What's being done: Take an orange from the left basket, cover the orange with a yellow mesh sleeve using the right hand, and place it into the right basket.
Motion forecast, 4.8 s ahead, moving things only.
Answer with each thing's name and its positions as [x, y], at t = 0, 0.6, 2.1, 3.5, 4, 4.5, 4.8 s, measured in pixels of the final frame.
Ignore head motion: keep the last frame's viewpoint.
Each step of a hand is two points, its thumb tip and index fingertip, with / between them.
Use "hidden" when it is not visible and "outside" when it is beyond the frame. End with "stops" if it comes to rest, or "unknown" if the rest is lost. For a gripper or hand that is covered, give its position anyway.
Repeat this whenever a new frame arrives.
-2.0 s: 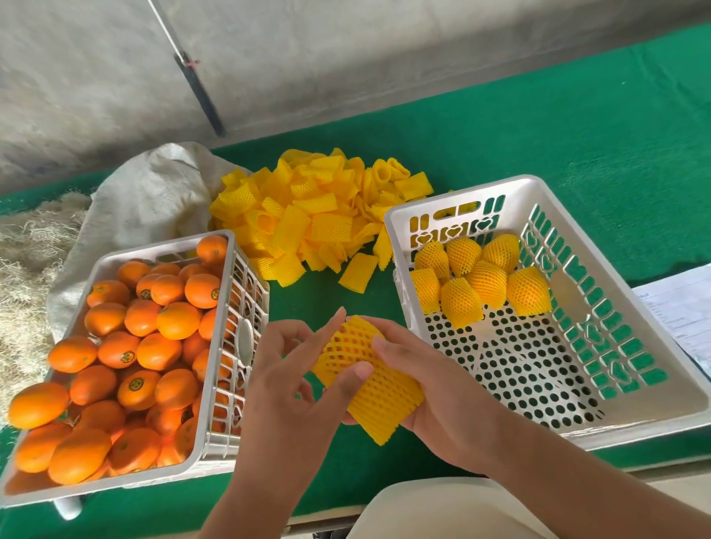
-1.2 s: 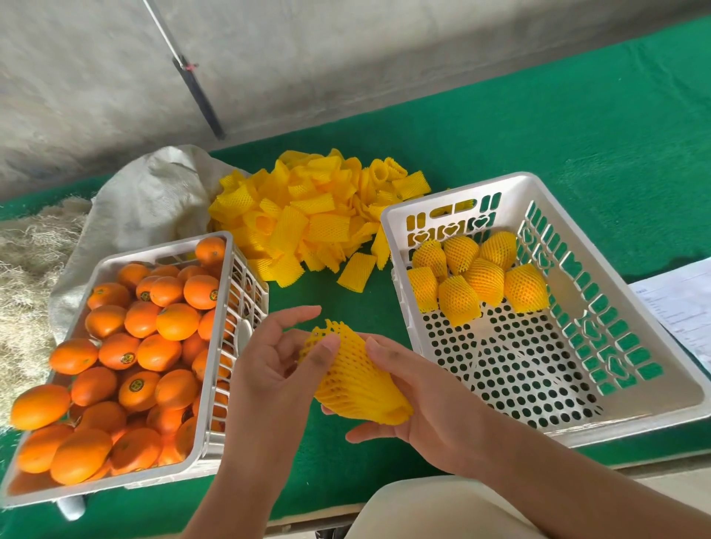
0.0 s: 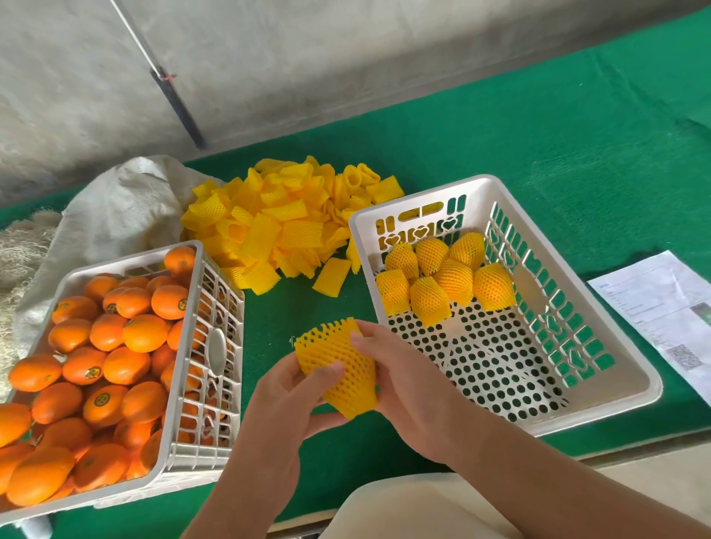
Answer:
orange in yellow mesh sleeve: [337, 367] [425, 313] [403, 315] [411, 313] stops
orange: [170, 301] [170, 301] [170, 301] [170, 301] [171, 296] [156, 292] [188, 318]
left hand: [338, 365]/[339, 350] [238, 380]/[234, 365] [180, 420]/[180, 427] [143, 351]/[110, 321] [173, 319]/[164, 281] [162, 297]/[140, 278] [157, 316]/[181, 306]
right hand: [351, 333]/[336, 325] [425, 303]/[433, 306] [400, 332]/[412, 307] [363, 361]/[381, 340] [358, 359]/[381, 335] [358, 359]/[391, 329] [353, 358]/[390, 335]

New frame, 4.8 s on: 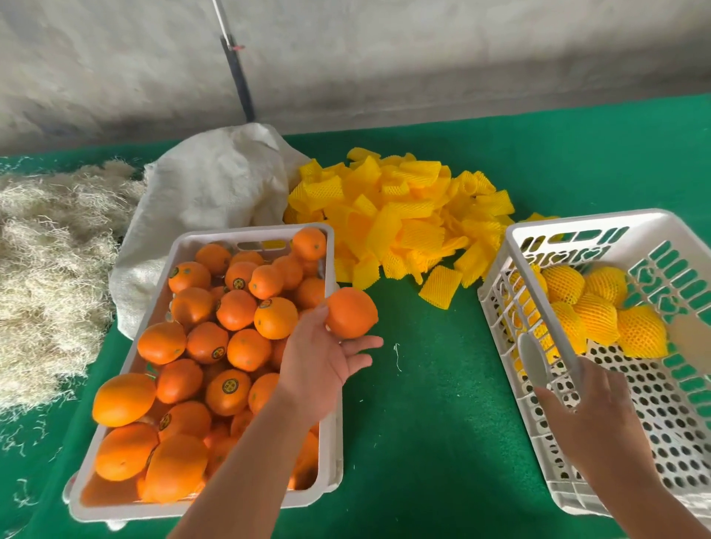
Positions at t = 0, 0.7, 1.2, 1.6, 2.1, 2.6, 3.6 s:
orange: [350, 313] [388, 333] [401, 337] [401, 347] [387, 354] [350, 376] [238, 444]
yellow mesh sleeve: [440, 287] [440, 287] [444, 280] [437, 324] [434, 324] [408, 312] [408, 354]
left hand: [328, 307]/[344, 299] [403, 325]/[390, 311] [411, 330]/[405, 316] [427, 354]/[400, 320] [401, 368]/[393, 330] [367, 412]/[352, 325] [175, 535]/[276, 407]
right hand: [535, 392]/[574, 373] [426, 312]/[436, 302] [426, 312]/[443, 296] [459, 322]/[457, 324] [469, 341]/[478, 338] [446, 337]/[449, 334] [421, 364]/[458, 415]

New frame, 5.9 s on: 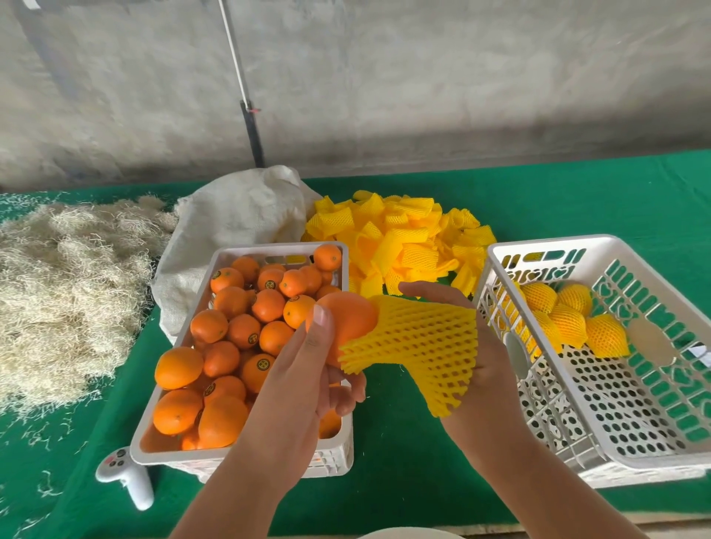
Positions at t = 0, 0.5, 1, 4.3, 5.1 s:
orange: [345, 326] [358, 337] [371, 350] [389, 363] [381, 370]
yellow mesh sleeve: [417, 345] [410, 354] [404, 364] [407, 379] [394, 380]

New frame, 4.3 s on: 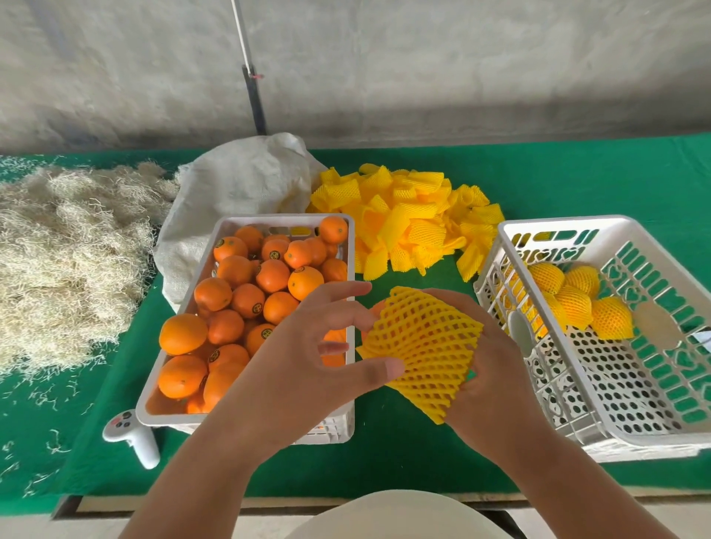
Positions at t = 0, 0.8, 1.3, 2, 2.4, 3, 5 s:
orange: [400, 333] [393, 339] [384, 338] [408, 326] [394, 323] [387, 332] [613, 315]
yellow mesh sleeve: [420, 349] [406, 349] [397, 349] [394, 326] [393, 324] [383, 329] [613, 315]
left hand: [402, 361]/[386, 339] [347, 317]/[369, 324] [334, 308]/[357, 316] [449, 386]/[401, 283] [439, 363]/[390, 284] [360, 311]/[400, 304] [371, 342]/[353, 341]
right hand: [402, 372]/[411, 305] [409, 381]/[400, 325] [398, 377]/[399, 310] [370, 333]/[404, 291] [366, 334]/[387, 289] [366, 399]/[388, 290] [588, 315]/[632, 310]

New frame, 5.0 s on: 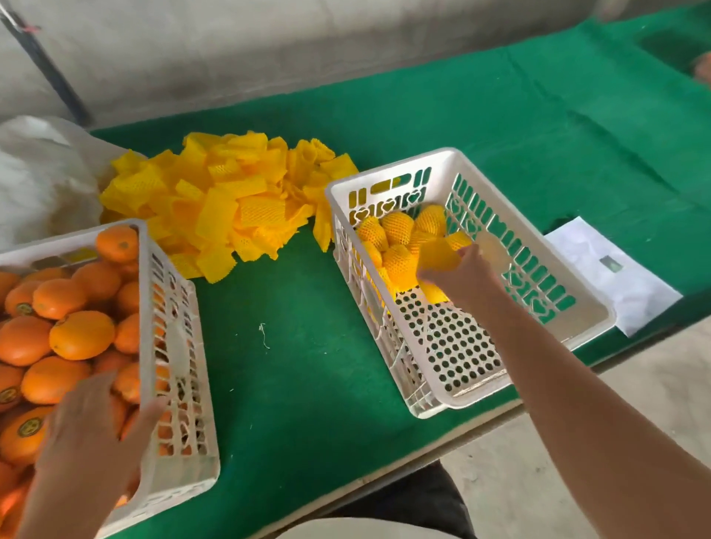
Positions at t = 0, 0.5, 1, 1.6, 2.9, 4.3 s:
orange: [440, 264] [436, 277] [436, 286] stops
yellow mesh sleeve: [440, 264] [436, 277] [436, 286] stops
orange: [104, 414] [104, 414] [104, 414] [86, 410] [93, 429] [52, 462]
yellow mesh sleeve: hidden hidden hidden hidden [255, 251] [179, 394]
right hand: [415, 274]/[458, 253] [423, 286]/[452, 266] [400, 289]/[409, 277] [366, 328]/[388, 299] [249, 270]/[264, 261] [200, 393]/[184, 395]

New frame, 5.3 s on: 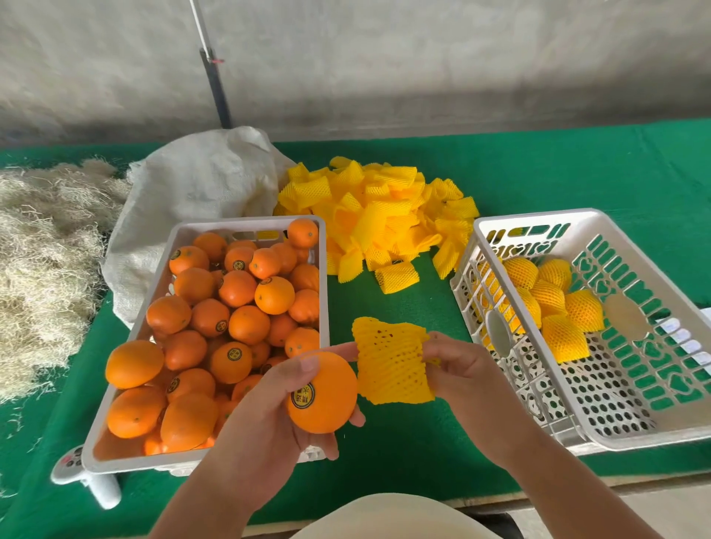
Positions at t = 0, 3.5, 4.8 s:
orange: [321, 391] hidden [326, 338]
yellow mesh sleeve: [392, 361] hidden [417, 314]

